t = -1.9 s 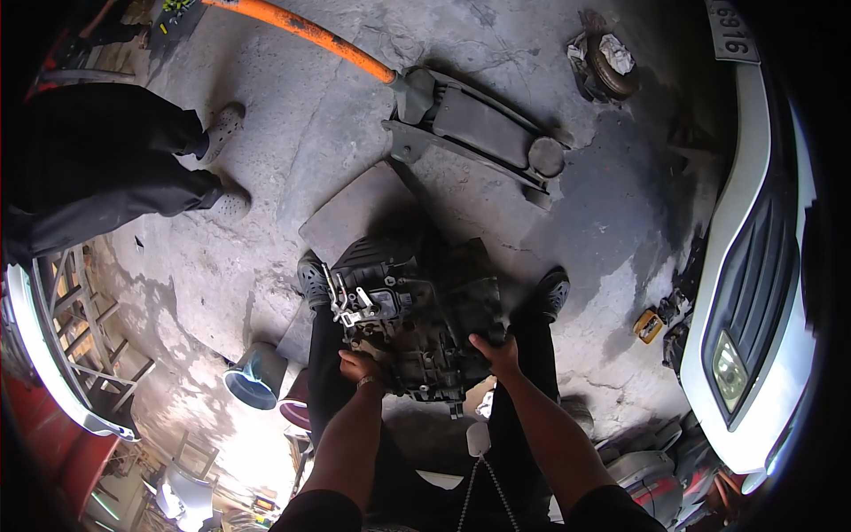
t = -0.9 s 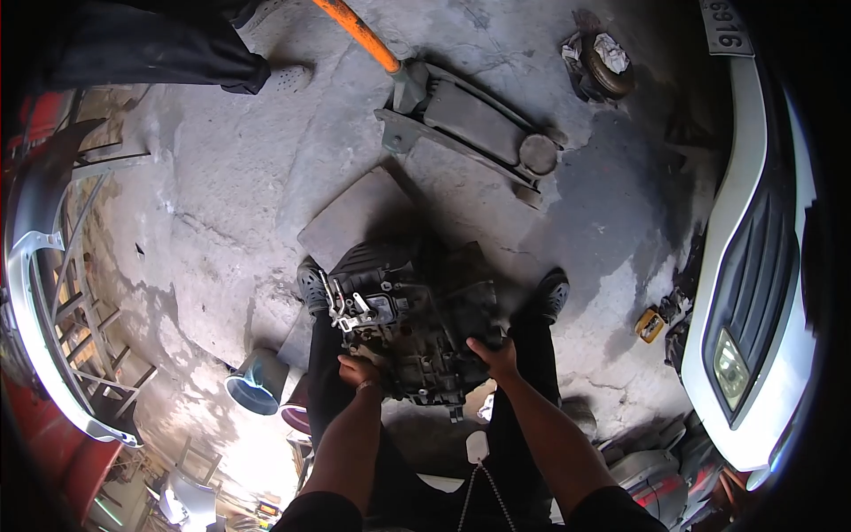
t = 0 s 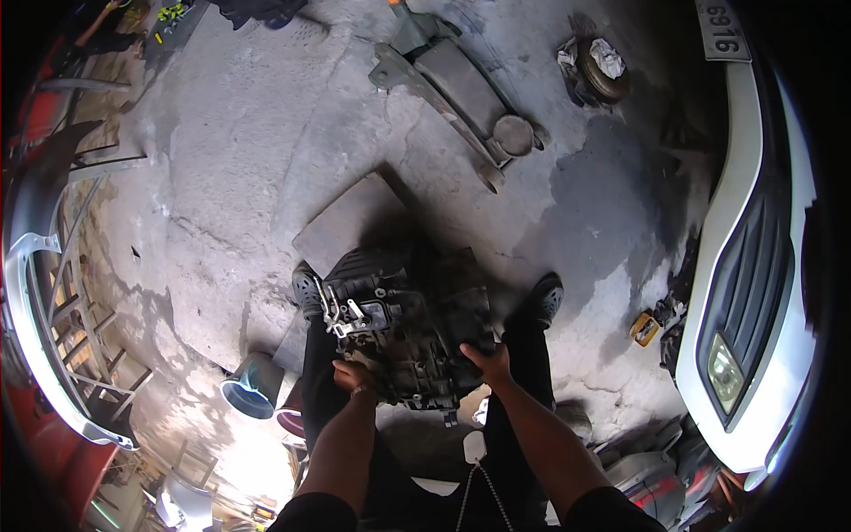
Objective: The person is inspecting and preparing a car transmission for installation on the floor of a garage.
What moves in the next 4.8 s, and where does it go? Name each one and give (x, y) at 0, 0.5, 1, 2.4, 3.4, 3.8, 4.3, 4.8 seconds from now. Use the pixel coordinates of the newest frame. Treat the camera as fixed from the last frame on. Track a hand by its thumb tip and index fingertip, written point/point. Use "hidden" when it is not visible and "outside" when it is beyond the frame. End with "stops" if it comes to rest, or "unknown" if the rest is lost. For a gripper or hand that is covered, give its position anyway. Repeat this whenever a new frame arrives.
left hand: (334, 357)/(353, 367) (336, 358)/(354, 367) (333, 358)/(352, 367) (336, 356)/(354, 362) (335, 361)/(355, 365) (336, 362)/(356, 366) (339, 369)/(356, 365) (364, 368)/(366, 373)
right hand: (462, 350)/(475, 343) (466, 346)/(475, 344) (462, 351)/(474, 343) (464, 350)/(474, 339) (472, 345)/(479, 358) (474, 346)/(480, 352) (461, 328)/(474, 328) (453, 305)/(468, 302)

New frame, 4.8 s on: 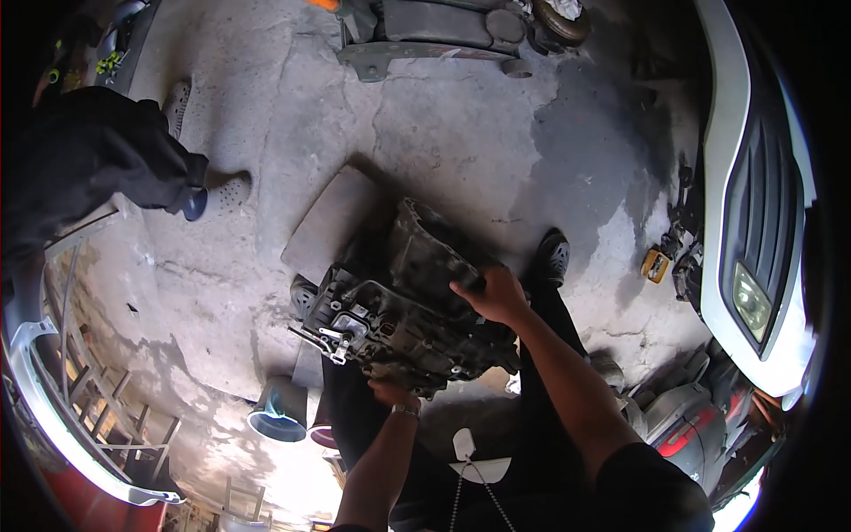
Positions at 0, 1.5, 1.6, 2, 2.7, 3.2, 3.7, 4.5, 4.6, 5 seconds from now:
left hand: (376, 371)/(379, 375) (381, 321)/(341, 311) unknown

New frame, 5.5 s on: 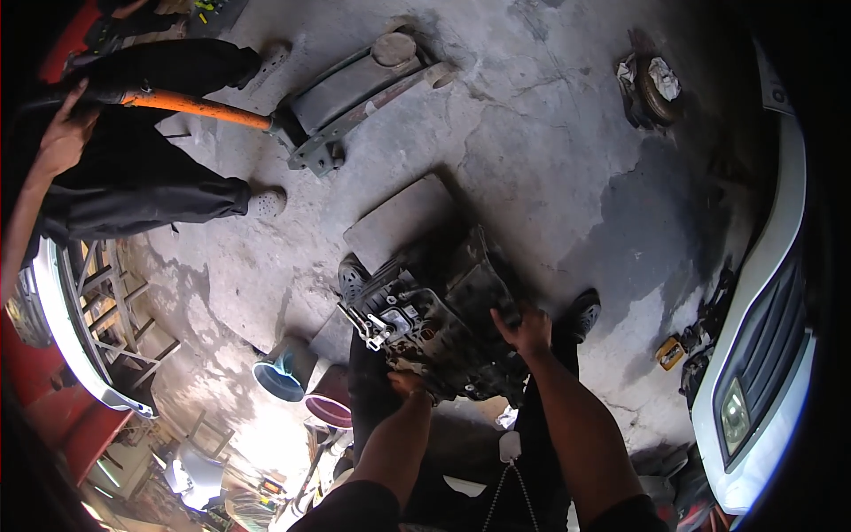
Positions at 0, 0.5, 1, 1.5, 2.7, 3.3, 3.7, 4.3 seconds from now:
grey metal car transmission: (439, 319) (438, 320) (443, 319) (435, 317) (455, 317) (456, 318) (454, 321) (457, 326)
left hand: (401, 372)/(400, 375) (405, 372)/(400, 376) (402, 369)/(401, 373) (394, 371)/(398, 374) (395, 361)/(392, 368) (396, 362)/(393, 370) (401, 361)/(411, 358) (406, 356)/(412, 355)
right hand: (497, 314)/(513, 299) (494, 314)/(512, 300) (500, 312)/(516, 301) (492, 312)/(510, 299) (488, 312)/(508, 306) (492, 304)/(517, 297) (501, 297)/(526, 289) (500, 293)/(525, 291)

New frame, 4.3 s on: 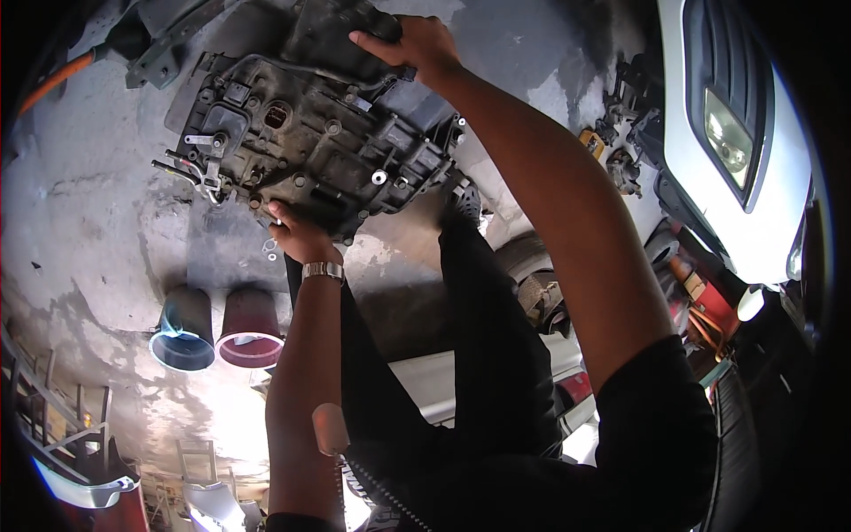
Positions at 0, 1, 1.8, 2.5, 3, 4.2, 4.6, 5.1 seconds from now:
grey metal car transmission: (316, 126) (392, 155) (404, 168) (413, 165) (414, 177) (422, 174) (420, 179) (419, 180)
left hand: (269, 204)/(283, 211) (367, 228)/(368, 233) (404, 230)/(405, 233) (429, 230)/(424, 234) (422, 238)/(422, 240) (432, 237)/(436, 243) (432, 244)/(437, 248) (415, 260)/(432, 253)
right hand: (354, 46)/(391, 50) (417, 93)/(431, 68) (419, 102)/(432, 83) (441, 112)/(454, 98) (442, 124)/(452, 110) (455, 118)/(463, 106) (451, 126)/(461, 115) (450, 127)/(466, 112)

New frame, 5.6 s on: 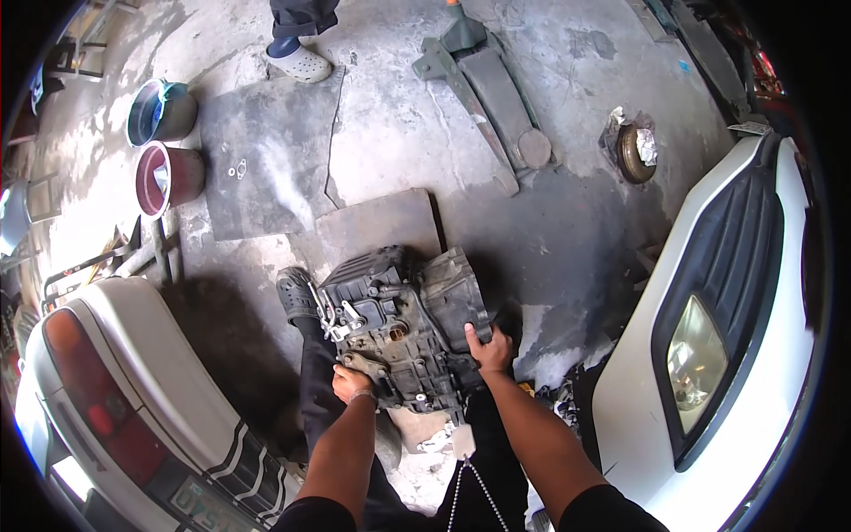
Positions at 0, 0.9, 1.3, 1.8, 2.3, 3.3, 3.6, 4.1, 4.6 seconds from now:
grey metal car transmission: (403, 326) (398, 325) (397, 323) (398, 327) (405, 327) (424, 319) (400, 327) (417, 328) (411, 327)
left hand: (334, 365)/(343, 372) (329, 364)/(337, 370) (328, 366)/(338, 372) (332, 365)/(340, 369) (336, 364)/(349, 370) (348, 352)/(351, 354) (346, 350)/(356, 353) (348, 358)/(361, 363) (347, 364)/(355, 366)

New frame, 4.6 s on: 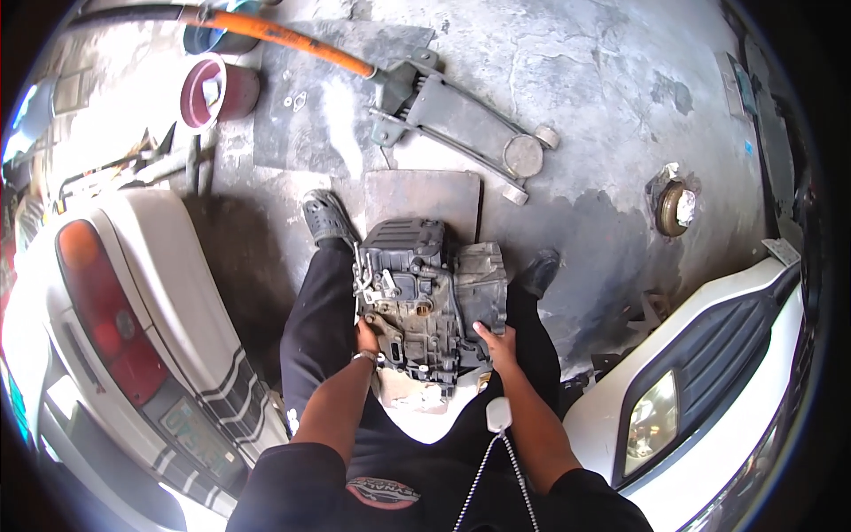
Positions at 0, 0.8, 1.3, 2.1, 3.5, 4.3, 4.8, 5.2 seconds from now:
grey metal car transmission: (428, 299) (430, 288) (451, 258) stops
left hand: (358, 316)/(363, 318) (356, 302)/(363, 308) (368, 261)/(368, 268) (380, 269)/(385, 280) (363, 280)/(372, 288) (353, 289)/(368, 295) (365, 282)/(376, 293) (366, 281)/(375, 289)
right hand: (476, 327)/(480, 321) (484, 318)/(487, 314) (506, 290)/(507, 289) (506, 292)/(510, 291) (508, 292)/(507, 293) (508, 293)/(515, 286) (508, 293)/(511, 289) (504, 297)/(508, 288)

